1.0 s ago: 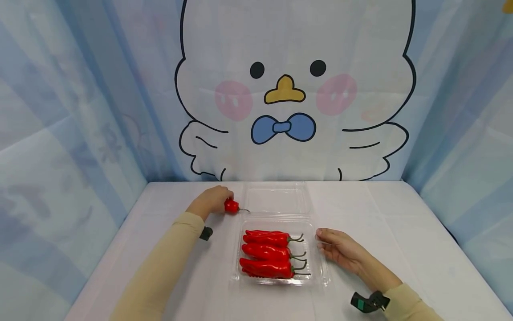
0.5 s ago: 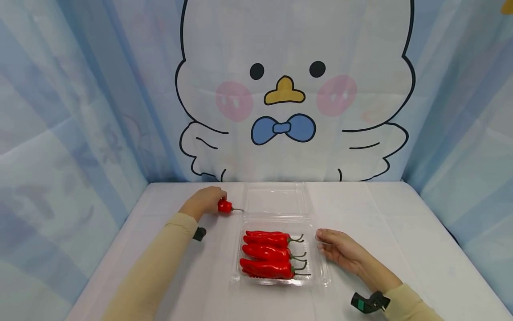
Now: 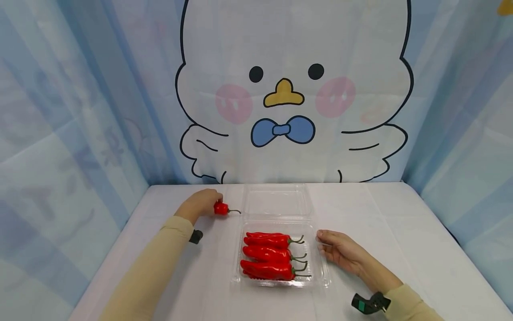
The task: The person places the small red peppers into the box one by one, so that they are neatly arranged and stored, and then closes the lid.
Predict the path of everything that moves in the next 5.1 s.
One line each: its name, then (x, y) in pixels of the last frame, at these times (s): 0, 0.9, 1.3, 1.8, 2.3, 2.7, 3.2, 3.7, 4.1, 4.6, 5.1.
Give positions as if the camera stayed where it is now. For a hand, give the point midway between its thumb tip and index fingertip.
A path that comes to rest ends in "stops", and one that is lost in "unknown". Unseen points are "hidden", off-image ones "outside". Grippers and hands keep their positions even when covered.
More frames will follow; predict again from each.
small red pepper: (220, 209) (212, 203) (214, 199) (223, 200) (233, 203) (242, 206) (253, 211) (266, 217) (274, 220) (278, 229) (272, 227)
left hand: (221, 209) (211, 205) (215, 202) (224, 203) (235, 206) (244, 209) (255, 214) (268, 222) (277, 224) stops

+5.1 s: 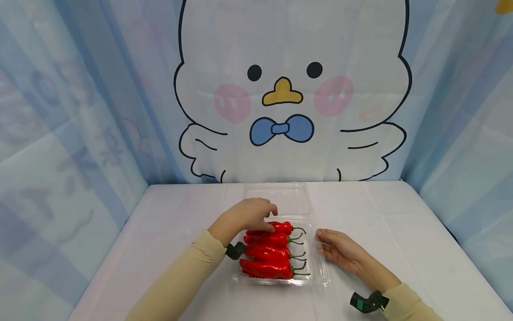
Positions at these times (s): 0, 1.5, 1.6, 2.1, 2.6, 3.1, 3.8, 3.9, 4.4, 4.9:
clear plastic clamshell box: (279, 236) (279, 236) (278, 236) (277, 233) (278, 238) (278, 244) (277, 246) (277, 246) (277, 234) (278, 216)
left hand: (275, 224) (246, 213) (246, 212) (244, 207) (241, 208) (241, 217) (233, 261) (233, 268) (239, 258) (246, 237)
right hand: (317, 232) (312, 214) (312, 214) (311, 210) (312, 212) (316, 220) (321, 264) (323, 273) (319, 262) (316, 238)

